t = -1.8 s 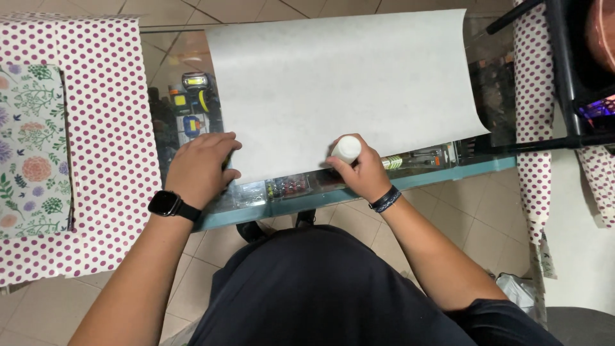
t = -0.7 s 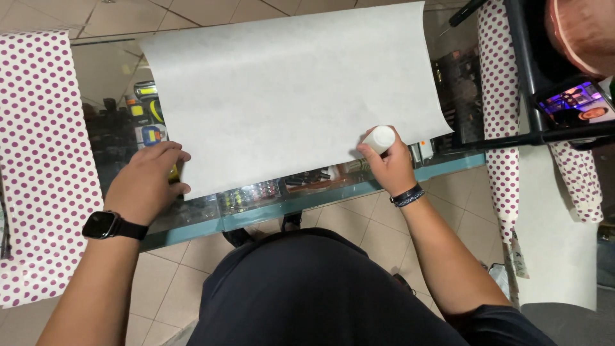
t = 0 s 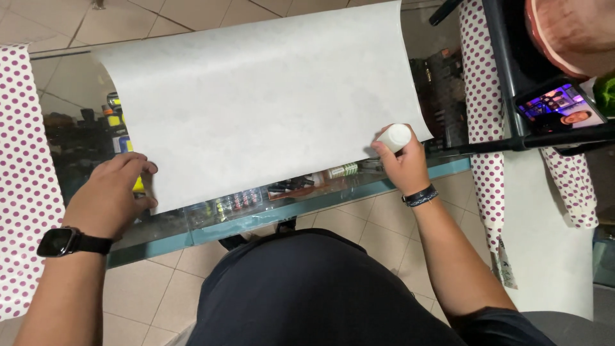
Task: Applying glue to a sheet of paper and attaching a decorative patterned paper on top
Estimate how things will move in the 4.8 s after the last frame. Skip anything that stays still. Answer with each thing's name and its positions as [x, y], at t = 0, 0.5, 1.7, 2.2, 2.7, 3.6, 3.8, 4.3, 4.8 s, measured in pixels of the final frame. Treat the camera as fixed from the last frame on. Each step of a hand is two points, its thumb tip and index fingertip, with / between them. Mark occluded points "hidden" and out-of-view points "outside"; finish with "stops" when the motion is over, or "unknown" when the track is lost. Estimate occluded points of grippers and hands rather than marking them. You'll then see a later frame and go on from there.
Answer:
floral wrapping paper sheet with white back: [267, 108] [267, 108] [267, 108] [267, 108] [257, 108] [263, 101] [272, 102] [300, 96] [302, 96]
white glue bottle with blue cap: [395, 138] [424, 132] [448, 132] [450, 144] stops
left hand: [149, 208]/[152, 175] [149, 206]/[153, 175] [134, 215]/[144, 176] [135, 218]/[143, 197] [138, 207]/[124, 183] [160, 181]/[168, 171] [218, 167]/[228, 157] [309, 150]/[322, 149] [326, 142]/[333, 141]
right hand: [375, 143]/[383, 135] [405, 134]/[412, 128] [435, 131]/[457, 140] [302, 127]/[304, 108] [249, 145]/[258, 106] [234, 143]/[255, 121] [266, 119]/[276, 115] [334, 118]/[332, 123] [342, 127]/[336, 129]

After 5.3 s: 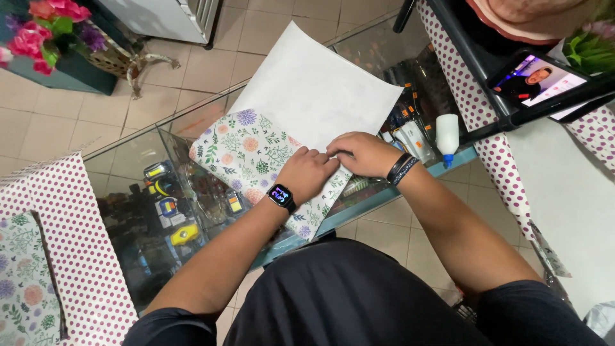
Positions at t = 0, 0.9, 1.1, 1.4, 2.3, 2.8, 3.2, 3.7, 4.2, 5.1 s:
left hand: [327, 168]/[331, 165] [334, 178]/[330, 175] [335, 188]/[339, 183] [335, 194]/[344, 184] [307, 246]/[304, 233] [286, 239]/[287, 230] [276, 246]/[283, 239] [266, 241]/[275, 231] [232, 199]/[241, 184] [274, 230]/[277, 205]
right hand: [341, 155]/[330, 156] [341, 171]/[334, 162] [342, 172]/[335, 162] [341, 172]/[335, 162] [340, 173]/[334, 163] [336, 174]/[334, 161] [336, 174]/[333, 160] [300, 232]/[286, 230] [296, 240]/[283, 235] [394, 145]/[393, 145]

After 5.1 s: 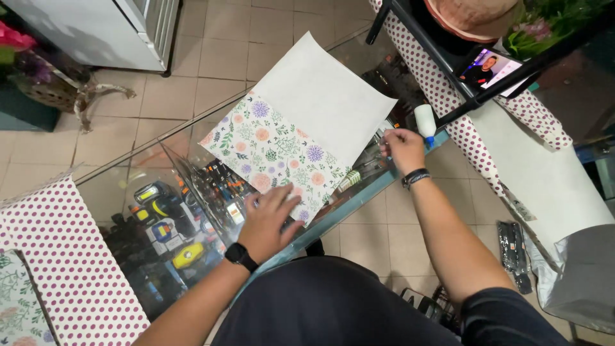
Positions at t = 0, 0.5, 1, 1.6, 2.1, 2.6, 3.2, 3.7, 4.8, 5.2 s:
floral wrapping paper sheet with white back: [300, 130] [300, 129] [296, 133] [292, 146] stops
left hand: [299, 220]/[297, 197] [308, 235]/[310, 215] [304, 231]/[294, 205] [296, 214]/[295, 205] [322, 206]/[322, 205] [322, 203]/[326, 194] [331, 205]/[332, 198] [333, 205]/[333, 198] [334, 205]/[334, 198] [336, 201]/[329, 200]
right hand: [385, 134]/[383, 135] [385, 117]/[386, 119] [381, 131]/[380, 129] [345, 190]/[344, 189] [352, 193]/[355, 193] [351, 196]/[355, 195] [351, 196]/[354, 194] [353, 195]/[354, 193] [356, 194]/[355, 190] [370, 190]/[369, 182]

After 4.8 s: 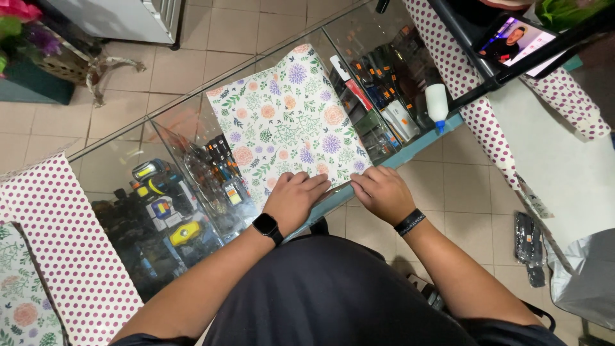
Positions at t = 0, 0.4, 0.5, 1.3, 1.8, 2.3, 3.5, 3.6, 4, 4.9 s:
left hand: [328, 193]/[329, 185] [332, 189]/[325, 187] [334, 185]/[323, 186] [336, 169]/[360, 165] [340, 167]/[369, 159] [347, 170]/[367, 161] [273, 155]/[248, 135] [291, 167]/[258, 144] [310, 184]/[263, 153] [304, 184]/[260, 153]
right hand: [354, 182]/[353, 178] [370, 179]/[369, 170] [373, 179]/[371, 170] [382, 158]/[366, 153] [353, 112]/[332, 109] [320, 74]/[299, 64] [286, 208]/[275, 196] [291, 198]/[276, 187] [300, 188]/[276, 164] [310, 115]/[300, 82]

